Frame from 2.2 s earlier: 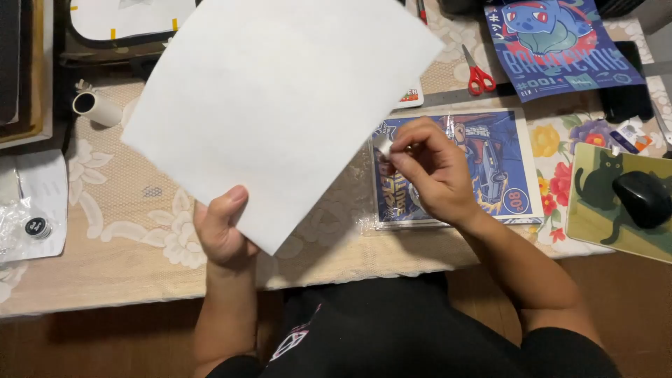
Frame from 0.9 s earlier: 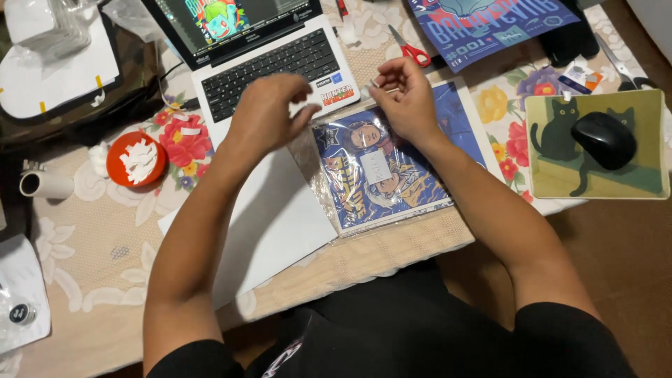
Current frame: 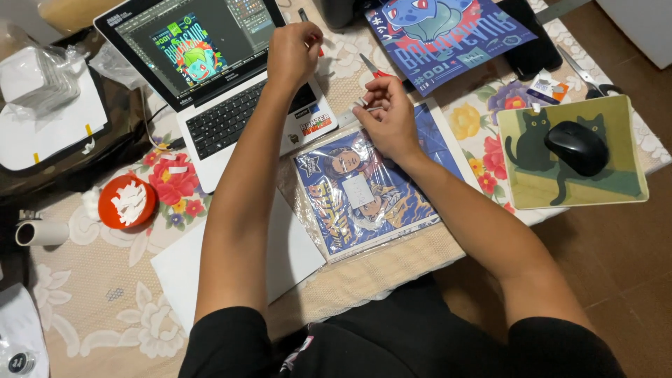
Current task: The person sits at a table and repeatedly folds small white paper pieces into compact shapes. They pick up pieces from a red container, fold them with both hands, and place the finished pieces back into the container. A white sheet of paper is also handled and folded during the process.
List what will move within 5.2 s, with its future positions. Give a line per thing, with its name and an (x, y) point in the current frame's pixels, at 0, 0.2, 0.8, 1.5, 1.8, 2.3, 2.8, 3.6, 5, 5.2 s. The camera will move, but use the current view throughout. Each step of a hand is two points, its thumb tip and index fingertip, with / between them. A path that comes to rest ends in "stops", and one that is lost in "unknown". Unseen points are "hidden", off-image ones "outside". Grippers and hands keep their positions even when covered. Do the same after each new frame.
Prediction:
small curled white paper piece: (360, 104) (360, 102) (290, 142) (205, 198) (204, 202) (206, 199) (208, 200) (221, 196) (215, 198) (219, 195)
small white paper strip: hidden (317, 55) (259, 166) (180, 180) (188, 182) (192, 181) (195, 181) (206, 176) stops
left hand: (313, 43)/(324, 39) (316, 43)/(319, 41) (249, 164)/(250, 157) (185, 212)/(130, 208) (188, 214)/(128, 209) (194, 214)/(141, 209) (197, 217)/(141, 215) (210, 217)/(153, 210) (193, 210)/(176, 206) (196, 207)/(190, 198)
right hand: (354, 109)/(367, 89) (354, 106)/(368, 86) (279, 155)/(301, 117) (206, 203)/(229, 160) (211, 207)/(235, 164) (214, 207)/(238, 161) (215, 206)/(241, 162) (217, 204)/(243, 157) (222, 208)/(242, 157) (230, 198)/(241, 161)

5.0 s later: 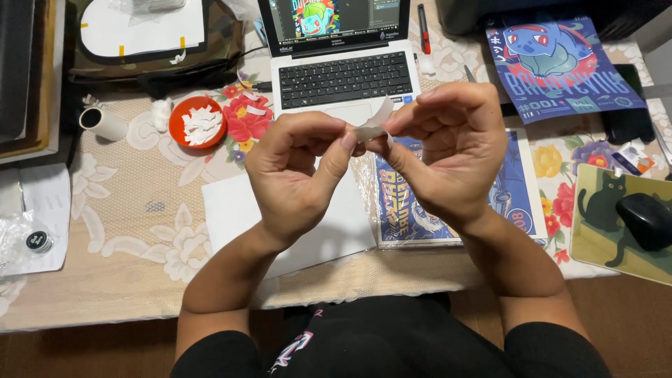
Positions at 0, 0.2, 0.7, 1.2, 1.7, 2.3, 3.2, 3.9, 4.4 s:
left hand: (352, 138)/(340, 128) (352, 137)/(348, 126) (352, 135)/(353, 123) (354, 138)/(353, 124) (365, 140)/(357, 131) (362, 139)/(357, 123) (364, 143)/(364, 138) stops
right hand: (373, 146)/(427, 103) (385, 140)/(426, 106) (384, 140)/(421, 126) (382, 141)/(425, 116) (380, 144)/(420, 124) (383, 146)/(390, 139) (384, 151)/(391, 147) (382, 144)/(388, 140) (383, 144)/(394, 140)

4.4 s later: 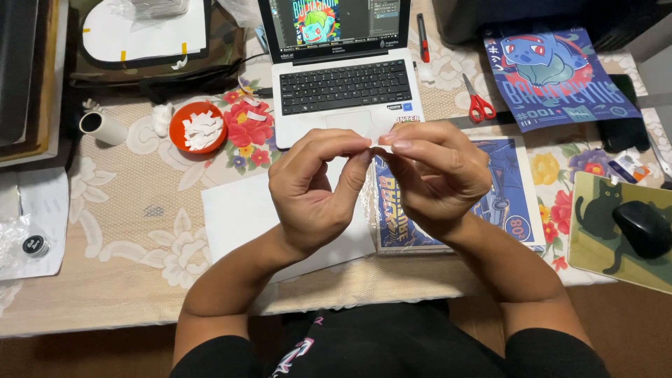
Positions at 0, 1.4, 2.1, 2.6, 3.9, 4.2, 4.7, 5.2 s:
small curled white paper piece: (380, 148) (384, 145) (379, 158) (380, 165) (378, 156) (380, 154) (384, 145) (391, 144)
small white paper strip: (378, 127) (381, 130) (373, 138) (370, 141) (369, 138) (369, 137) (375, 133) (388, 132)
left hand: (367, 150)/(365, 145) (369, 158)/(353, 135) (358, 151)/(364, 155) (359, 150)/(361, 155) (359, 151)/(363, 153) (360, 150)/(365, 150) (364, 150)/(372, 149) (369, 157)/(377, 145)
right hand: (385, 151)/(395, 147) (384, 154)/(414, 123) (382, 147)/(391, 151) (390, 155)/(393, 161) (377, 149)/(387, 149) (378, 148)/(389, 145) (377, 153)/(396, 132) (388, 147)/(420, 119)

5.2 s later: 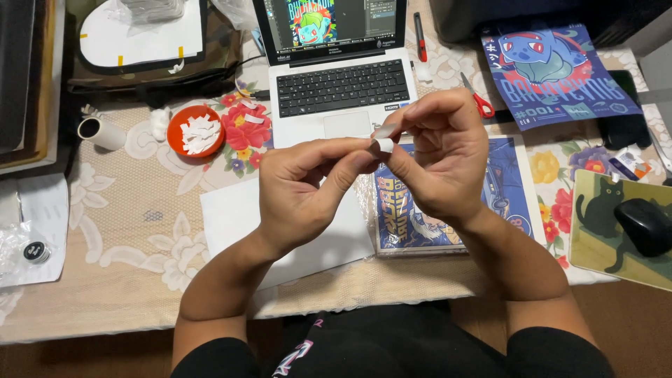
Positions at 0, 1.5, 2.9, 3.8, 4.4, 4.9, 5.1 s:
small curled white paper piece: (385, 145) (388, 158) (402, 162) (378, 138) (382, 148) (378, 153) (382, 157)
small white paper strip: (382, 133) (388, 158) (402, 162) (378, 138) (382, 148) (378, 153) (382, 157)
left hand: (364, 158)/(371, 146) (385, 172)/(378, 174) (377, 167)/(380, 173) (372, 147)/(375, 134) (367, 148)/(370, 157) (371, 153)/(372, 158) (376, 156)/(377, 163)
right hand: (383, 148)/(415, 119) (407, 139)/(402, 149) (444, 113)/(410, 164) (384, 132)/(383, 150) (402, 117)/(393, 146) (392, 133)/(384, 154) (398, 129)/(389, 158)

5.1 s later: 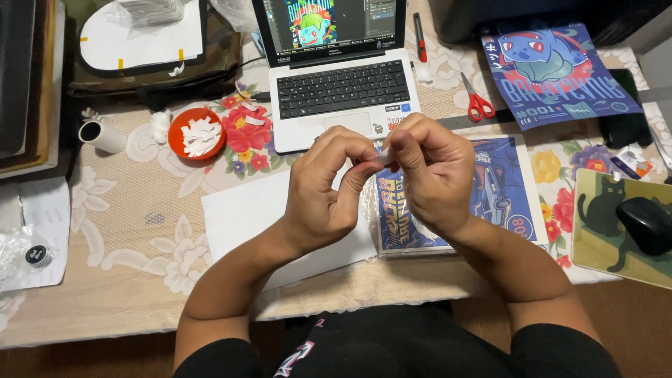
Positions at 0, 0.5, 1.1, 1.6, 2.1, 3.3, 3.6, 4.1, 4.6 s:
white sheet of paper: (268, 215) (268, 215) (268, 215) (268, 215) (268, 215) (266, 242) (254, 233) (194, 292) (202, 213)
small curled white paper piece: (383, 159) (392, 148) (370, 142) (189, 136) (198, 136) hidden hidden hidden hidden
small white paper strip: (383, 159) (392, 148) (370, 142) (189, 136) (198, 136) hidden hidden hidden hidden
left hand: (377, 158)/(378, 165) (377, 150)/(381, 162) (354, 150)/(351, 153) (186, 134)/(185, 141) (194, 136)/(181, 136) (207, 214)/(192, 210) (171, 237)/(157, 235) (361, 290)/(317, 206) (311, 206)/(290, 196)
right hand: (400, 131)/(390, 159) (416, 113)/(397, 149) (385, 112)/(389, 146) (376, 165)/(399, 177) (366, 186)/(385, 193) (352, 202)/(347, 186) (349, 195)/(340, 178) (340, 207)/(348, 157) (349, 207)/(399, 195)

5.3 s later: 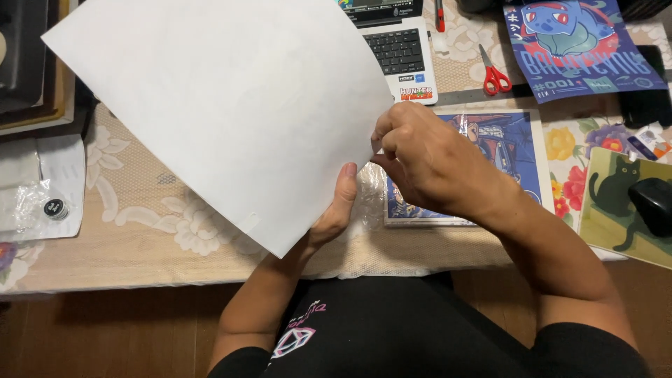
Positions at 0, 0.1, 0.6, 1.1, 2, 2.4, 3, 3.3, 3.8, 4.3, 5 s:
white sheet of paper: (236, 110) (238, 110) (235, 109) (266, 114) (270, 123) (291, 133) (315, 144) (326, 148) (264, 132) (329, 200) (330, 178)
left hand: (355, 162)/(326, 133) (353, 163)/(325, 134) (348, 172)/(334, 143) (338, 154)/(312, 134) (310, 157)/(282, 130) (314, 164)/(293, 134) (324, 176)/(332, 160) (325, 177)/(336, 154) (288, 218)/(298, 192) (265, 217)/(271, 192) (320, 133)/(297, 112)
right hand: (372, 148)/(390, 158) (374, 146)/(388, 158) (371, 152)/(390, 152) (362, 153)/(371, 157) (358, 178)/(378, 196) (357, 177)/(383, 203) (369, 191)/(392, 206) (382, 181)/(392, 200) (419, 138)/(449, 135) (460, 82)/(486, 56) (466, 81)/(473, 79)

